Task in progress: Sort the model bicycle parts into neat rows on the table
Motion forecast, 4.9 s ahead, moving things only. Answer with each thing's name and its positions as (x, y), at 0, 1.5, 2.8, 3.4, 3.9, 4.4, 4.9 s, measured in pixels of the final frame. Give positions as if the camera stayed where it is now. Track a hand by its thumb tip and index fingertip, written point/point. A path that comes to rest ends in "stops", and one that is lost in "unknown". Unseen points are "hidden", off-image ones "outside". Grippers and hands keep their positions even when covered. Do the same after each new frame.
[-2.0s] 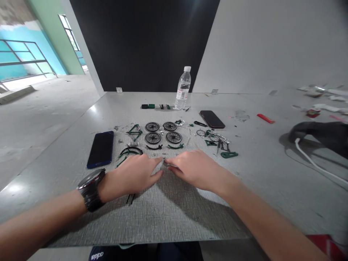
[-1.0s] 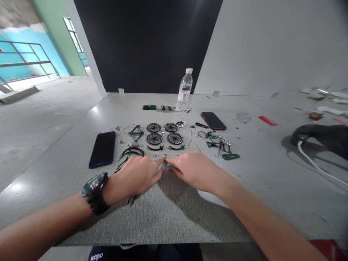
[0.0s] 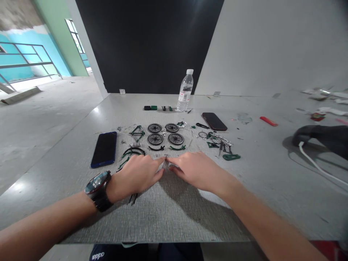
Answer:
left hand: (162, 168)/(163, 158) (102, 153)/(83, 165) (220, 241)/(199, 231) (213, 242)/(194, 224) (210, 238)/(194, 227) (208, 237)/(194, 230) (183, 189)/(182, 191)
right hand: (174, 165)/(171, 166) (214, 137)/(213, 135) (215, 138)/(214, 138) (209, 133)/(208, 134) (225, 123)/(220, 123) (218, 136)/(215, 136) (215, 134)/(211, 132)

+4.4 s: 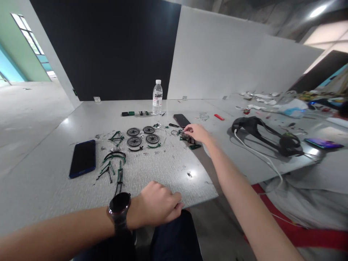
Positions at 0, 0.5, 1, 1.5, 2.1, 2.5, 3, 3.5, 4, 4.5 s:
small black bicycle crank part: hidden hidden hidden hidden hidden hidden (156, 125) (159, 118) (142, 153) (130, 163)
left hand: (180, 205)/(171, 205) (160, 176)/(160, 179) (161, 177)/(160, 180) (162, 178)/(160, 180) (163, 178)/(160, 180) (162, 177)/(160, 180) (164, 176)/(161, 177) (165, 176)/(162, 179) (176, 197)/(167, 193) (180, 210)/(174, 210)
right hand: (186, 132)/(184, 132) (183, 130)/(180, 129) (170, 132)/(163, 132) (171, 133)/(161, 131) (179, 130)/(171, 133) (172, 128)/(165, 125) (157, 124)/(154, 124) (160, 118)/(157, 120) (146, 151)/(142, 154) (132, 162)/(127, 165)

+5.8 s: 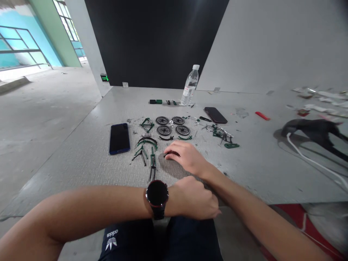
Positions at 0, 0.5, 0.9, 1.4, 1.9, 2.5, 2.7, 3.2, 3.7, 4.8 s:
left hand: (217, 210)/(205, 203) (218, 211)/(206, 203) (218, 210)/(205, 203) (217, 209)/(205, 202) (217, 210)/(204, 203) (218, 210)/(205, 203) (218, 210)/(204, 203) (220, 212)/(203, 203) (218, 211)/(203, 203) (194, 173)/(191, 175)
right hand: (166, 155)/(165, 156) (165, 152)/(163, 152) (167, 151)/(162, 151) (167, 150)/(164, 150) (167, 149)/(165, 149) (189, 123)/(186, 124) (204, 108)/(201, 110) (189, 114)/(189, 114) (211, 116)/(209, 115) (227, 134)/(228, 134)

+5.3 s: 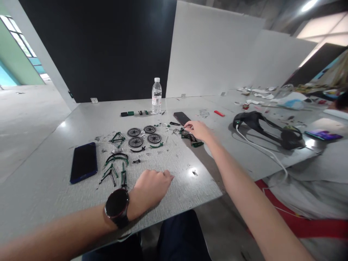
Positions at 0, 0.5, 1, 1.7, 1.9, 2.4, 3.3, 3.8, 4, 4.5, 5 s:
small black bicycle crank part: (185, 128) (173, 128) (142, 159) stops
right hand: (186, 129)/(184, 129) (173, 127)/(174, 128) (145, 160)/(142, 161) (143, 161)/(142, 165) (141, 162)/(143, 166) (144, 160)/(144, 162) (144, 159)/(145, 160) (144, 159)/(146, 160) (144, 159)/(145, 160) (141, 165)/(142, 168) (144, 164)/(144, 167)

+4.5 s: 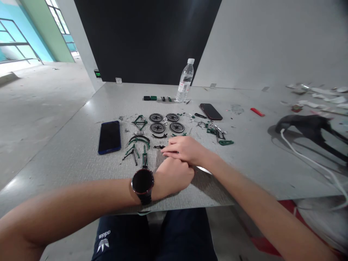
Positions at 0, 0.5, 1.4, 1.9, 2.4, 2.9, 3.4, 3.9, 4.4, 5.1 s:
left hand: (184, 170)/(183, 172) (185, 171)/(184, 173) (172, 160)/(173, 163) (156, 146)/(154, 145) (158, 146)/(154, 148) (158, 146)/(154, 146) (158, 146)/(154, 147) (158, 146)/(154, 147) (158, 146)/(155, 147) (158, 142)/(154, 140)
right hand: (164, 153)/(163, 155) (168, 152)/(166, 155) (172, 151)/(171, 156) (167, 147)/(166, 146) (167, 146)/(167, 147) (167, 145)/(168, 147) (167, 146)/(168, 147) (167, 145)/(168, 147) (167, 145)/(167, 147) (169, 145)/(168, 145)

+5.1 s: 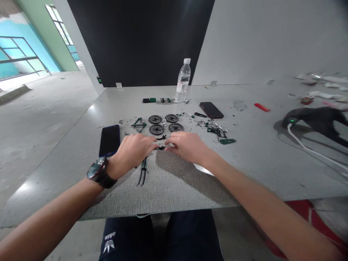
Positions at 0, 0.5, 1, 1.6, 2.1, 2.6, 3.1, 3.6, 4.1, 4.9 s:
small green bicycle part: hidden hidden (209, 121) (194, 123) (182, 149) stops
tiny dark bicycle piece: hidden hidden hidden hidden (194, 117) (194, 117) (194, 117) (194, 117) (194, 117) (184, 109)
left hand: (156, 144)/(152, 142) (198, 205)/(181, 200) (203, 214)/(184, 206) (202, 210)/(184, 204) stops
right hand: (167, 146)/(167, 146) (219, 111)/(212, 113) (212, 120)/(209, 121) (197, 124)/(195, 124) (184, 149)/(180, 150) (184, 151)/(182, 150) (183, 149)/(183, 148) (183, 148)/(183, 147) (198, 127)/(194, 131) (185, 111)/(184, 112)

